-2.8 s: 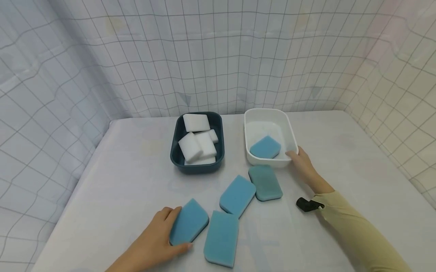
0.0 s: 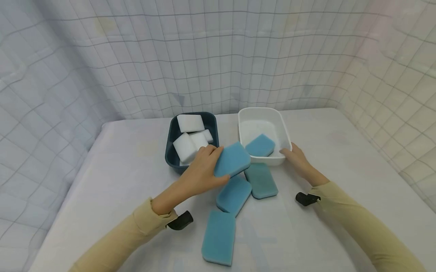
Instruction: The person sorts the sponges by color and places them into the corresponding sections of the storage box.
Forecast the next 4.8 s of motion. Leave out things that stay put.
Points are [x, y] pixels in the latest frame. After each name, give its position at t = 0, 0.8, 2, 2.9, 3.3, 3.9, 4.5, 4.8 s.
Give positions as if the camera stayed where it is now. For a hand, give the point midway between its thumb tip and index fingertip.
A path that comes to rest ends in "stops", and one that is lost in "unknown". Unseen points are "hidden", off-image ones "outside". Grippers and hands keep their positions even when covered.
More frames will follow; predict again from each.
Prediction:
blue sponge: [232, 160] [247, 148] [261, 138] stops
left hand: [219, 162] [233, 148] [249, 132] [240, 140] [234, 148] [225, 157] [215, 170] [214, 179]

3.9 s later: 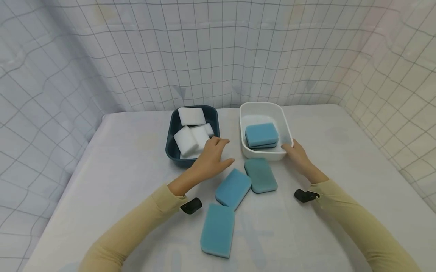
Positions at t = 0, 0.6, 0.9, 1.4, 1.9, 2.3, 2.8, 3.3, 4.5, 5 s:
blue sponge: [218, 230] [218, 230] [218, 230] [218, 230] [218, 230] [218, 232] [218, 231] [216, 232] [218, 222] [225, 208]
left hand: [224, 150] [213, 163] [212, 172] [209, 193] [213, 217] [212, 225] [210, 228] [209, 227] [209, 220] [216, 205]

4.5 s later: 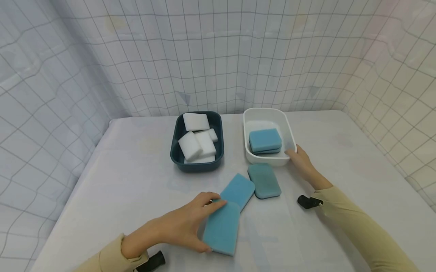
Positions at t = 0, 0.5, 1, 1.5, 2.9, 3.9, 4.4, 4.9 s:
blue sponge: [222, 226] [229, 212] [236, 193] [249, 175] [270, 156] [260, 145] stops
left hand: [213, 224] [219, 209] [226, 191] [239, 173] [260, 153] [253, 138] [252, 139] [247, 143]

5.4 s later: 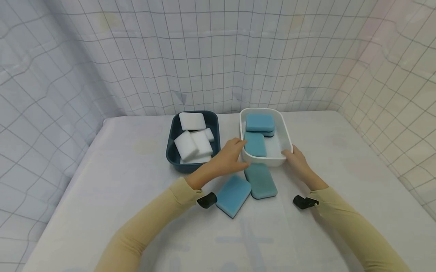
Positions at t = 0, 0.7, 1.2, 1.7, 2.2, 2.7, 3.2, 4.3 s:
blue sponge: [234, 196] [234, 196] [234, 196] [235, 194] [237, 193] [239, 192] [236, 191] [234, 164]
left hand: [241, 152] [231, 166] [227, 177] [226, 187] [228, 191] [229, 193] [225, 192] [223, 165]

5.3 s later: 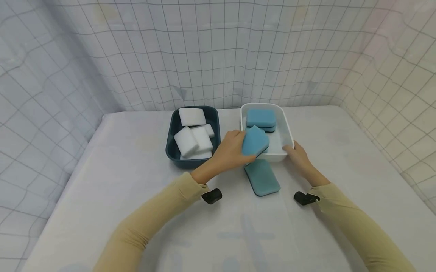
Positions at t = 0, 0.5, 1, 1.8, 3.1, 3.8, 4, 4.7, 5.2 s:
blue sponge: [254, 142] [264, 137] [265, 136] [265, 134] [260, 135] stops
left hand: [244, 143] [253, 137] [255, 132] [257, 133] [240, 144] [239, 162] [242, 169] [250, 176] [252, 175]

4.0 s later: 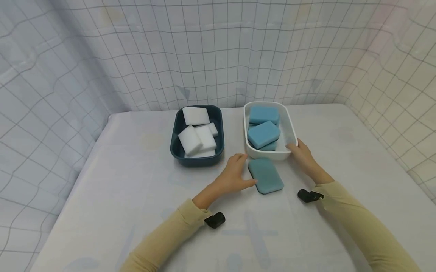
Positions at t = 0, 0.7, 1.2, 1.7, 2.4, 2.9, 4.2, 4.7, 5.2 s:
teal green sponge: [266, 175] [268, 175] [268, 174] [270, 173] [273, 170] [272, 148] [272, 130] stops
left hand: [245, 167] [254, 175] [255, 174] unknown

